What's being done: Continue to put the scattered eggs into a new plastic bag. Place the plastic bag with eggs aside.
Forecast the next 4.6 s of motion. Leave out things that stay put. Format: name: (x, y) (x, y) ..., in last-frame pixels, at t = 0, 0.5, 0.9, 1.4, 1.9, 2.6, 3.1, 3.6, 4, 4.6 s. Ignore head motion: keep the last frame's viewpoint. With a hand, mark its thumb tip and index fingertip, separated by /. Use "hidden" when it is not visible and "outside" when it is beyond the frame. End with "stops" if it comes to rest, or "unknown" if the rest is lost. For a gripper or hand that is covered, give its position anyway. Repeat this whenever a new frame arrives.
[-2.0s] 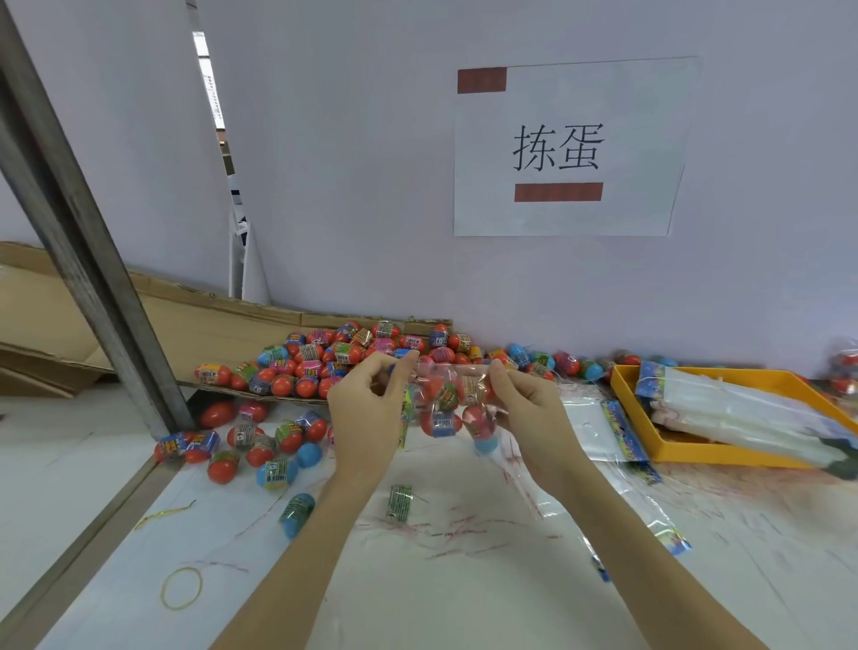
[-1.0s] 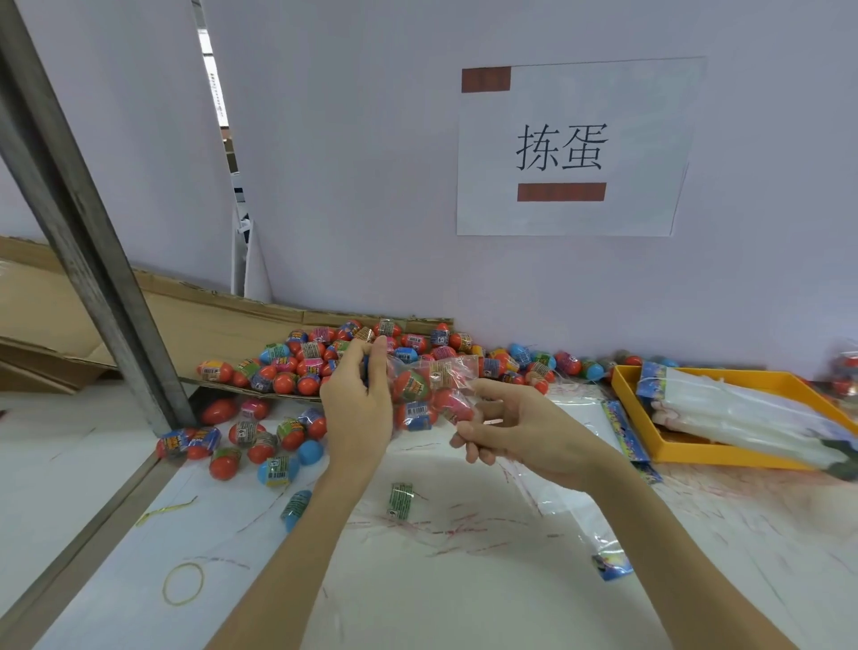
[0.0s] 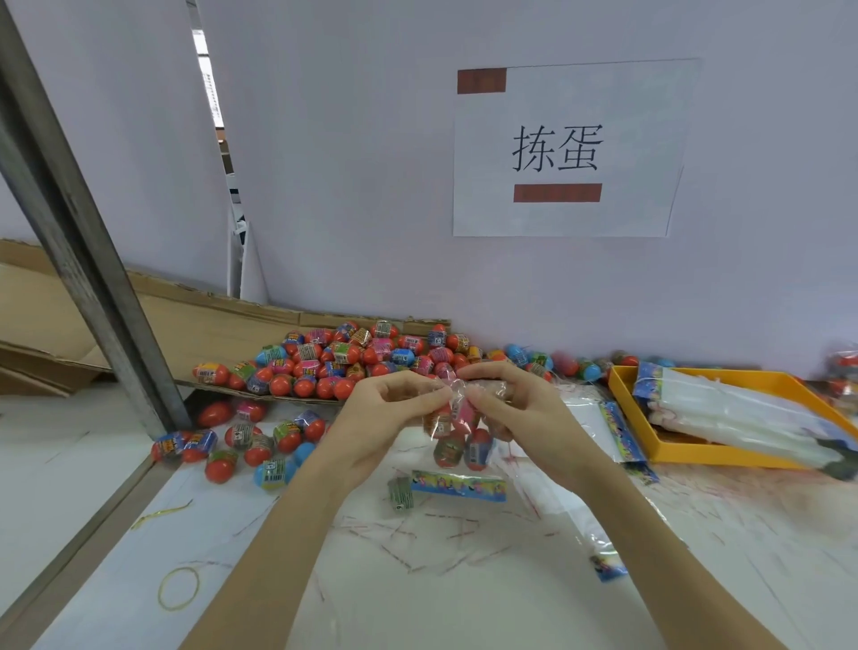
clear plastic bag filled with eggs: (460, 436) (454, 429) (459, 399) (443, 400) (448, 401) (436, 392) (437, 430) (457, 381) (852, 358) (852, 358)
clear plastic bag with blue header: (583, 517) (583, 517) (583, 517) (583, 517) (583, 517) (583, 517) (583, 517) (583, 517) (583, 517) (605, 502)
left hand: (447, 393)/(448, 391) (422, 377)/(438, 379) (440, 377)/(451, 365) (425, 360)/(450, 382) (419, 358)/(421, 383) (395, 348)/(401, 369) (441, 374)/(451, 389) (388, 343)/(413, 360) (378, 344)/(410, 378) (386, 349)/(418, 388)
right hand: (469, 385)/(460, 373) (482, 387)/(480, 385) (506, 360)/(490, 361) (500, 368)/(482, 373) (487, 364)/(464, 373) (458, 413)/(445, 407) (463, 403)/(474, 436) (476, 378)/(463, 393) (504, 422)/(517, 408) (529, 456)/(537, 420)

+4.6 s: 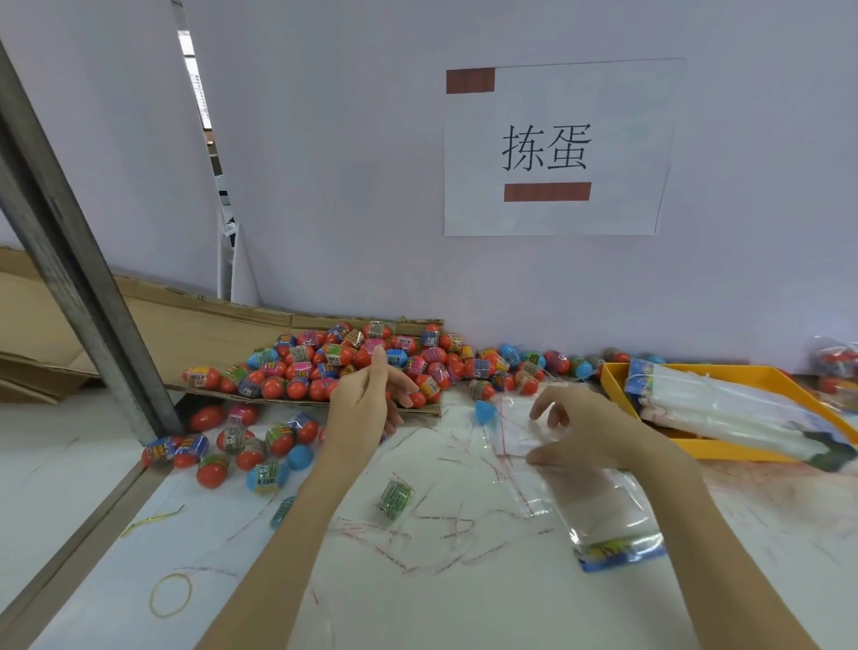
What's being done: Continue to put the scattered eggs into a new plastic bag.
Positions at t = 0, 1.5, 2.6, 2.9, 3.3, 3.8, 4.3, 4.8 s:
clear plastic bag with blue header: (597, 499) (453, 399) (432, 404) (432, 408) (433, 397) (428, 383) (433, 381) (424, 381)
left hand: (378, 350)/(412, 389) (447, 396)/(429, 409) (441, 385)/(430, 394) (450, 402)/(433, 396) (416, 373)/(417, 372) (413, 359)/(409, 374) (412, 359)/(410, 375) (403, 357)/(403, 376)
right hand: (523, 454)/(530, 419) (499, 367)/(485, 365) (471, 376)/(461, 385) (453, 390)/(448, 386) (478, 374)/(470, 371) (471, 395)/(459, 387) (485, 374)/(467, 383) (466, 362)/(444, 382)

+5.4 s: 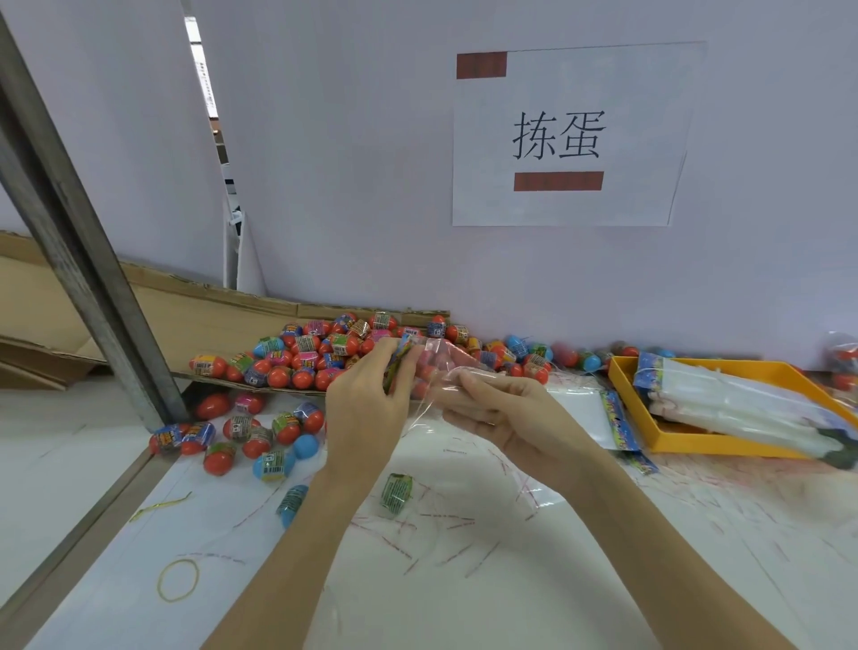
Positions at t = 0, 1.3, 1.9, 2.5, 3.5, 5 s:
clear plastic bag with blue header: (433, 375) (420, 394) (369, 374) (399, 381) (398, 442) (410, 395)
red egg with blue wrapper: hidden hidden (413, 385) (450, 380) hidden (404, 425)
left hand: (415, 350)/(404, 354) (407, 392)/(419, 374) (391, 357)/(378, 357) (412, 371)/(392, 368) (424, 393)/(418, 390) (429, 399)/(419, 390)
right hand: (460, 375)/(437, 375) (429, 402)/(410, 389) (414, 419)/(404, 390) (444, 388)/(449, 366) (412, 406)/(396, 400) (480, 356)/(467, 336)

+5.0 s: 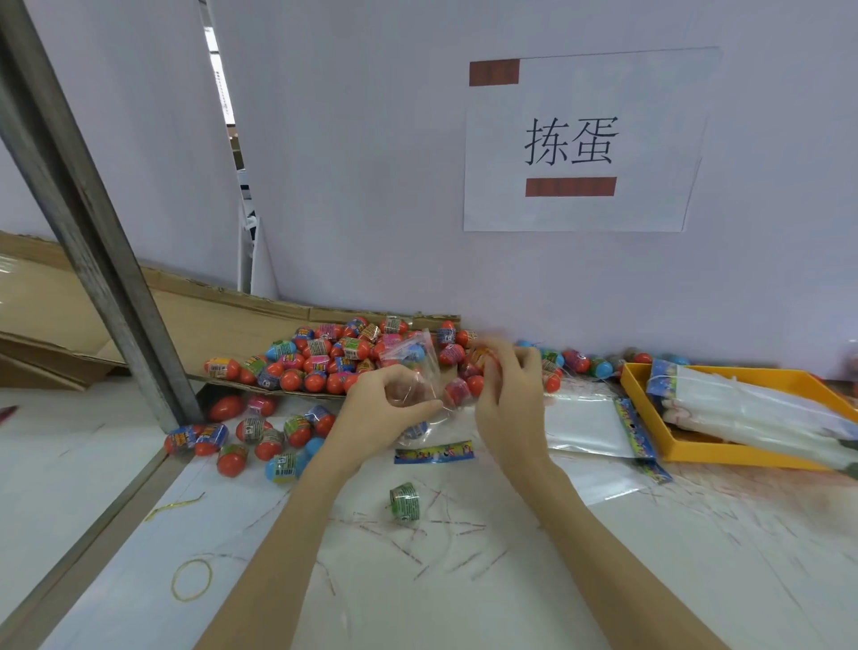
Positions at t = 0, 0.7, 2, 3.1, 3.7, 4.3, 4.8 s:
red egg with blue wrapper: (414, 429) hidden (402, 393) hidden hidden hidden hidden
red egg with orange wrapper: (485, 362) (436, 357) hidden (427, 398) (421, 408) (415, 418) (417, 426)
red egg with pink wrapper: hidden hidden hidden hidden hidden (460, 394) (475, 340)
left hand: (440, 403)/(430, 395) (463, 407)/(435, 382) (401, 333)/(425, 357) (419, 352)/(409, 331) (428, 401)/(409, 387) (445, 401)/(418, 386) (459, 413)/(429, 391)
right hand: (491, 361)/(478, 341) (457, 363)/(441, 339) (434, 387)/(432, 373) (458, 372)/(433, 361) (479, 350)/(455, 345) (458, 403)/(455, 384) (475, 352)/(483, 330)

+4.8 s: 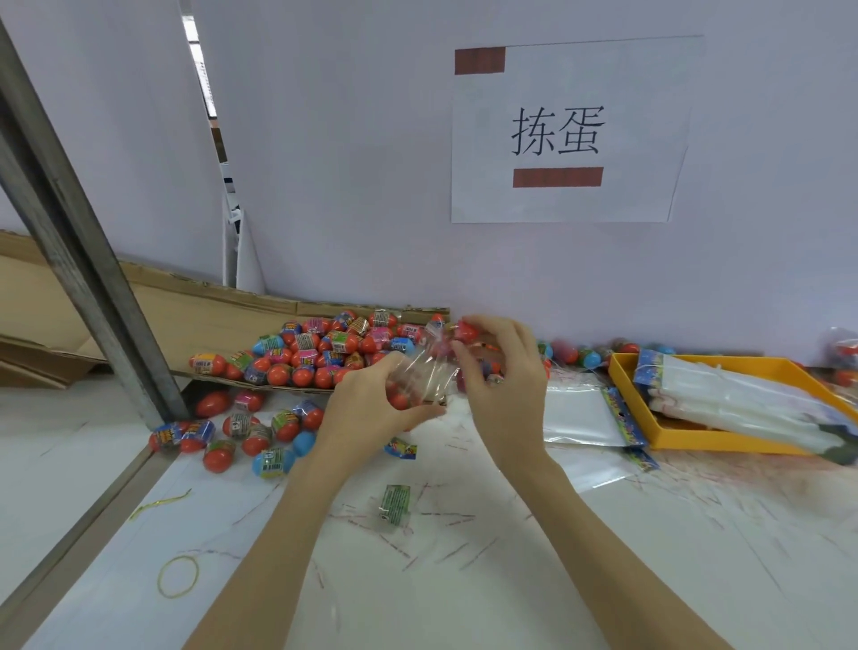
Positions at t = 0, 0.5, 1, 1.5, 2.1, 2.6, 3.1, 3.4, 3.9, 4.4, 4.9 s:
clear plastic bag with blue header: (418, 385) (409, 400) (401, 388) (407, 412) (412, 412) (412, 425) (414, 437) (407, 436) (402, 429) (398, 429) (421, 392)
red egg with blue wrapper: hidden hidden hidden (392, 440) (403, 439) (401, 445) (405, 457) (396, 450) hidden hidden hidden
red egg with orange wrapper: (406, 419) (409, 427) (400, 411) (419, 435) (426, 435) (428, 444) (433, 454) (423, 452) (405, 443) (399, 444) (426, 407)
red egg with pink wrapper: (463, 332) (408, 381) (378, 371) (390, 382) (405, 392) (401, 416) (406, 422) (403, 417) hidden hidden hidden
red wrapped toy egg: hidden hidden (478, 372) (476, 358) (438, 350) (439, 353) (427, 370) (426, 376) (421, 387) (422, 399) hidden
left hand: (447, 405)/(417, 384) (426, 384)/(413, 378) (420, 361)/(398, 371) (442, 383)/(409, 356) (449, 397)/(412, 311) (418, 357)/(420, 370) (390, 370)/(414, 341) (390, 365)/(413, 364) (384, 362)/(399, 386) (392, 356)/(413, 367) (441, 389)/(427, 359)
right hand: (462, 344)/(470, 321) (426, 377)/(417, 365) (474, 367)/(460, 359) (468, 357)/(461, 341) (443, 359)/(433, 333) (440, 364)/(430, 340) (427, 380)/(422, 357) (421, 387)/(424, 367) (420, 391)/(409, 377) (414, 404)/(413, 383) (442, 371)/(441, 351)

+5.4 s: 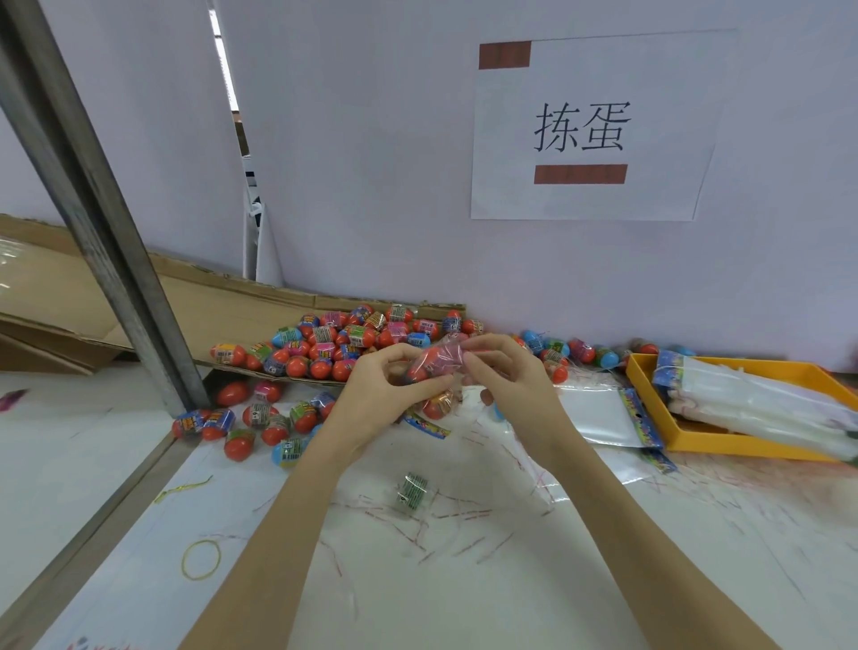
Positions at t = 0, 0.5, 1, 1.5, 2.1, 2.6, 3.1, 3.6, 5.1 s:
clear plastic bag with blue header: (433, 382) (431, 372) (438, 387) (428, 400) (443, 402) (450, 406) (453, 406) (452, 410) (438, 397)
red egg with blue wrapper: hidden hidden hidden (414, 396) (434, 414) (439, 418) hidden hidden (427, 416)
red egg with orange wrapper: (437, 403) (432, 388) (445, 406) (436, 410) (459, 421) (463, 424) (458, 429) (457, 429) (451, 420)
left hand: (452, 376)/(442, 358) (441, 357)/(427, 363) (459, 381)/(454, 363) (439, 353)/(445, 353) (435, 353)/(438, 348) (446, 358)/(455, 346) (447, 362)/(461, 354) (443, 365)/(456, 351) (410, 350)/(421, 345)
right hand: (468, 354)/(465, 344) (479, 349)/(458, 342) (464, 354)/(455, 343) (453, 366)/(448, 348) (466, 357)/(458, 360) (464, 349)/(463, 339) (474, 351)/(471, 345) (465, 368)/(471, 363) (502, 349)/(492, 343)

